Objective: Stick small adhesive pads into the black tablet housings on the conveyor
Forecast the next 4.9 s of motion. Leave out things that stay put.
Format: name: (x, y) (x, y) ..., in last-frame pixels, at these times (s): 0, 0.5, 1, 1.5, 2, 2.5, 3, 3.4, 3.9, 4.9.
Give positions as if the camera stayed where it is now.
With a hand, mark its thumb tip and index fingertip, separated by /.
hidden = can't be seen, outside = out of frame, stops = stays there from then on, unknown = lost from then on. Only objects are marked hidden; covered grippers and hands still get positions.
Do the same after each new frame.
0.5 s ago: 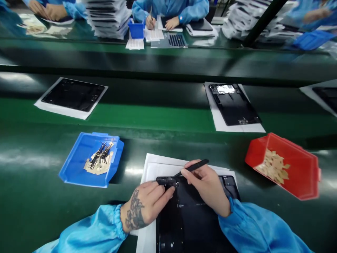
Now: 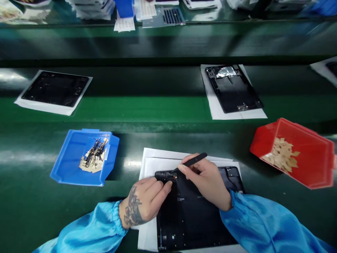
black tweezers: (191, 162) (190, 162) (190, 163) (191, 171) (199, 165) (198, 164) (197, 164) (197, 164) (195, 176) (281, 182)
left hand: (163, 190)/(172, 182) (163, 190)/(172, 181) (166, 187)/(169, 174) (168, 185)/(168, 174) (168, 185)/(168, 173) (168, 186)/(168, 173) (168, 187)/(168, 173) (170, 188)/(173, 172) (169, 189)/(175, 175) (167, 174)/(171, 166)
right hand: (180, 164)/(182, 164) (180, 164)/(181, 164) (179, 165)/(180, 165) (180, 169)/(181, 170) (186, 168)/(188, 168) (186, 165)/(188, 165) (185, 164)/(187, 165) (186, 165)/(187, 165) (183, 175)/(185, 175) (254, 178)/(242, 174)

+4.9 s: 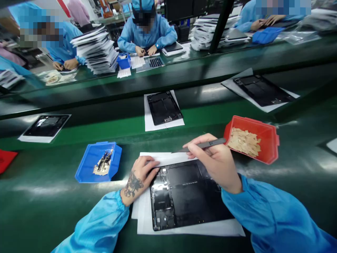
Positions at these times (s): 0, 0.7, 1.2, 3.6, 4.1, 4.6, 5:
black tweezers: (203, 145) (261, 150) outside hidden hidden (235, 224) (221, 179)
black tablet housing: (190, 194) (191, 187) (186, 118) (174, 109) stops
white foam sheet: (183, 190) (187, 185) (182, 123) (172, 113) stops
small adhesive flex pad: hidden hidden hidden hidden (101, 162) (102, 157) (200, 192)
left hand: (158, 169)/(160, 162) (158, 160)/(161, 161) (150, 99)/(163, 94) (110, 165)/(110, 165) (102, 163)/(100, 163) (105, 164)/(109, 161) (189, 197)/(203, 198)
right hand: (188, 145)/(189, 147) (236, 144)/(228, 157) outside unknown

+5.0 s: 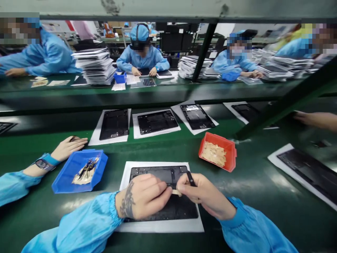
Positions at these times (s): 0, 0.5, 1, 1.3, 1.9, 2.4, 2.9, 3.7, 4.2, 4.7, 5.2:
black tweezers: (191, 180) (221, 171) (230, 165) (248, 160) (245, 160) (238, 163) (233, 165) (247, 170) (192, 201) (164, 198) (167, 176)
small adhesive flex pad: (174, 190) (203, 171) (212, 162) (210, 147) (224, 156) (220, 157) (218, 159) (182, 163) (156, 185) (154, 188) (157, 180)
left hand: (165, 196)/(176, 195) (207, 169)/(202, 168) (216, 162)/(213, 162) (211, 147)/(208, 149) (226, 155)/(224, 157) (222, 155)/(223, 157) (220, 159)/(221, 161) (180, 162)/(184, 157) (150, 184)/(159, 180) (145, 186)/(156, 181) (137, 170)/(147, 153)
right hand: (177, 184)/(180, 190) (207, 168)/(206, 169) (217, 160)/(215, 162) (235, 153)/(234, 154) (232, 154)/(228, 155) (226, 156)/(220, 156) (224, 160)/(220, 163) (251, 156)/(229, 156) (176, 198)/(169, 190) (168, 207)/(159, 206) unknown

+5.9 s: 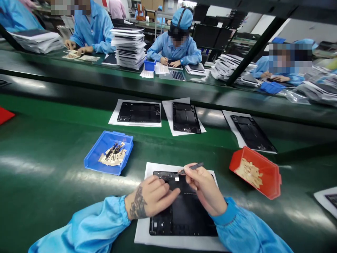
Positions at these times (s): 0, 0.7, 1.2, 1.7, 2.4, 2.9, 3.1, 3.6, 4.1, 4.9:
black tweezers: (191, 169) (184, 166) (186, 166) (182, 168) (182, 168) (182, 169) (184, 172) (187, 168) (186, 168) (190, 174)
small adhesive flex pad: (176, 178) (169, 174) (169, 173) (167, 174) (167, 174) (168, 175) (168, 175) (168, 175) (168, 175) hidden
left hand: (166, 189)/(176, 187) (165, 185)/(170, 178) (165, 184)/(170, 176) (164, 185)/(168, 180) (163, 184)/(167, 178) (163, 182)/(164, 173) (163, 182)/(164, 173) (163, 183)/(164, 173) (165, 185)/(164, 173) (167, 187)/(169, 174)
right hand: (186, 164)/(186, 169) (176, 165)/(178, 168) (178, 164)/(180, 166) (174, 167)/(175, 169) (174, 168)/(175, 169) (174, 169)/(174, 169) (177, 169)/(176, 170) (178, 167)/(180, 168) (178, 166)/(179, 169) (180, 171)/(179, 169)

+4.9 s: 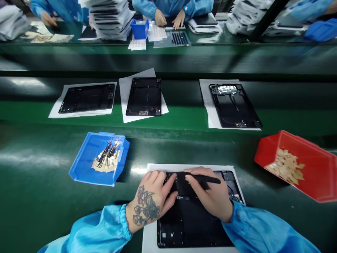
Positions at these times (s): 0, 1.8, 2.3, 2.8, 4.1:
black tweezers: (203, 179) hidden hidden hidden (224, 180)
black tablet housing: (199, 210) (199, 210) (201, 208) (192, 121) (153, 107)
black tablet housing: (235, 105) (215, 105) (203, 104) (262, 89) (212, 217)
white foam sheet: (195, 209) (195, 209) (196, 209) (189, 124) (150, 112)
white foam sheet: (230, 105) (210, 104) (201, 103) (258, 91) (202, 210)
left hand: (175, 191)/(176, 174) (178, 172)/(178, 166) (176, 168)/(173, 171) (176, 96)/(181, 97) (150, 203)/(165, 202)
right hand: (189, 174)/(188, 173) (230, 108)/(234, 108) (220, 108)/(224, 109) (304, 88)/(309, 88) (220, 181)/(221, 190)

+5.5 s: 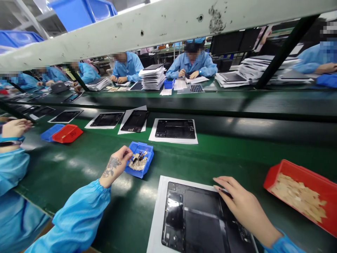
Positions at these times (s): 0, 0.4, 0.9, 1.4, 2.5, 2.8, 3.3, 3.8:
black tweezers: (224, 190) (225, 191) (235, 202) outside outside outside outside outside
small adhesive flex pad: hidden (136, 156) (178, 169) (293, 227) (307, 193) outside (328, 214) (328, 220)
left hand: (133, 152)/(132, 155) (137, 153)/(135, 155) (174, 166)/(170, 165) (297, 226)/(286, 219) (308, 192)/(306, 195) outside (333, 214)/(334, 218) (336, 220)/outside
right hand: (220, 188)/(214, 182) (220, 188)/(214, 183) (219, 194)/(215, 197) (296, 226)/(300, 240) outside outside outside/(336, 228) (333, 224)/(320, 223)

